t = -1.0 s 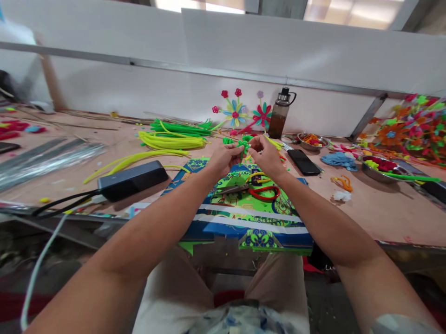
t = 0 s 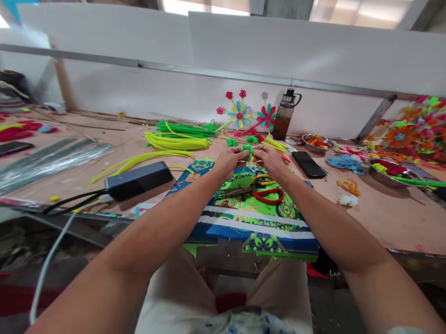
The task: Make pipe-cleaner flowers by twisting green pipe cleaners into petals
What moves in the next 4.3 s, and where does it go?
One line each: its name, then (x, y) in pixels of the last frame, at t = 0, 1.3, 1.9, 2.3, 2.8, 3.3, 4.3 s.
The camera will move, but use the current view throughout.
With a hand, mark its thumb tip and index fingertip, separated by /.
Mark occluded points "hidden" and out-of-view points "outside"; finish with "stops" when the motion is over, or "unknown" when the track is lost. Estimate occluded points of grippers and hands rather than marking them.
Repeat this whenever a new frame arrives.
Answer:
right hand: (254, 153)/(255, 154) (255, 155)/(257, 160) (256, 156)/(250, 153) (255, 156)/(250, 157) (257, 155)/(257, 156) (256, 157)/(260, 160) (243, 160)/(245, 163)

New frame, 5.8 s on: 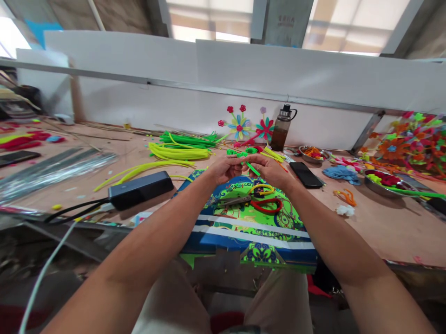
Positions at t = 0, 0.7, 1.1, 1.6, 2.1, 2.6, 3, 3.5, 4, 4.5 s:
left hand: (247, 160)/(243, 162) (250, 160)/(245, 161) (254, 161)/(249, 163) (254, 164)/(250, 167) (252, 162)/(247, 164) (255, 166)/(250, 165) (247, 162)/(243, 162) (252, 165)/(246, 165) (253, 167)/(249, 168) (252, 161)/(247, 164)
right hand: (249, 167)/(243, 164) (249, 166)/(250, 167) (253, 167)/(254, 166) (252, 162)/(255, 164) (250, 162)/(254, 163) (253, 165)/(256, 168) (250, 164)/(252, 160) (253, 167)/(253, 167) (252, 164)/(254, 165) (253, 161)/(257, 164)

